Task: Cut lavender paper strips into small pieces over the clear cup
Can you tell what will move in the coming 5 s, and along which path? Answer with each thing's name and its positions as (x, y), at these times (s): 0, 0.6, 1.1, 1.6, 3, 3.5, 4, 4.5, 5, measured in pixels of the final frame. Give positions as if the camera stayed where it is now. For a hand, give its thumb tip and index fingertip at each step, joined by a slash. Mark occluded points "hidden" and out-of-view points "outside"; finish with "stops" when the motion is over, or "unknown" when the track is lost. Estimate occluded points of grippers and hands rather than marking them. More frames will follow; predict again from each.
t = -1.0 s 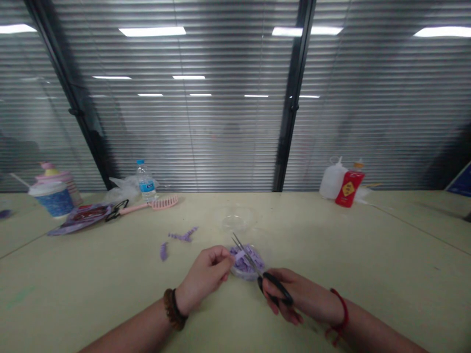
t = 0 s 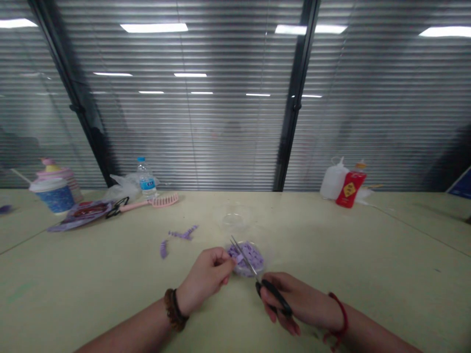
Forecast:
lavender paper strip: (239, 259) (239, 258) (239, 259) (238, 254) (235, 249) (238, 259) stops
right hand: (255, 291)/(266, 307) (256, 289)/(265, 303) (256, 290)/(265, 305) (255, 281)/(265, 297) (256, 276)/(266, 296) (256, 287)/(265, 304) (253, 284)/(265, 297) (253, 295)/(265, 305) (254, 296)/(267, 307)

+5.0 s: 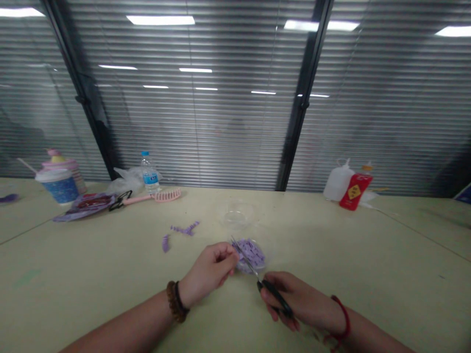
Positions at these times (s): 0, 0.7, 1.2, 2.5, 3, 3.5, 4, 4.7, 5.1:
lavender paper strip: (241, 256) (237, 247) (239, 254) (238, 250) (240, 254) (237, 247) (239, 256) (237, 247) (239, 255)
left hand: (241, 255)/(235, 266) (235, 246)/(231, 258) (239, 252)/(235, 262) (237, 249)/(233, 259) (240, 251)/(236, 261) (236, 247)/(231, 258) (241, 254)/(234, 266) (235, 246)/(230, 258) (237, 256)/(234, 263)
right hand: (255, 294)/(268, 305) (259, 283)/(265, 304) (254, 285)/(261, 302) (256, 285)/(264, 300) (254, 284)/(263, 296) (258, 279)/(265, 300) (254, 288)/(262, 304) (259, 279)/(265, 298) (253, 288)/(263, 301)

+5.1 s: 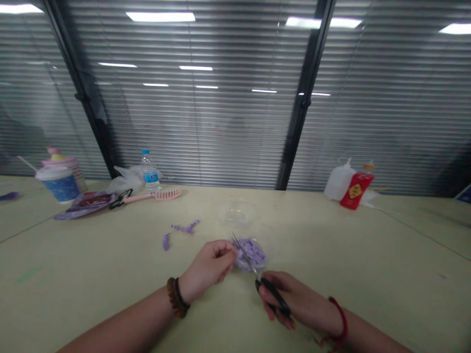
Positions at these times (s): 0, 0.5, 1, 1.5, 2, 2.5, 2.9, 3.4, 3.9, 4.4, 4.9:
right hand: (254, 286)/(263, 300) (255, 279)/(264, 292) (258, 283)/(262, 301) (254, 284)/(261, 301) (255, 278)/(262, 298) (251, 291)/(262, 301) (250, 287)/(260, 299) (255, 273)/(263, 291) (253, 287)/(260, 301) (251, 289)/(259, 302) (255, 277)/(261, 297)

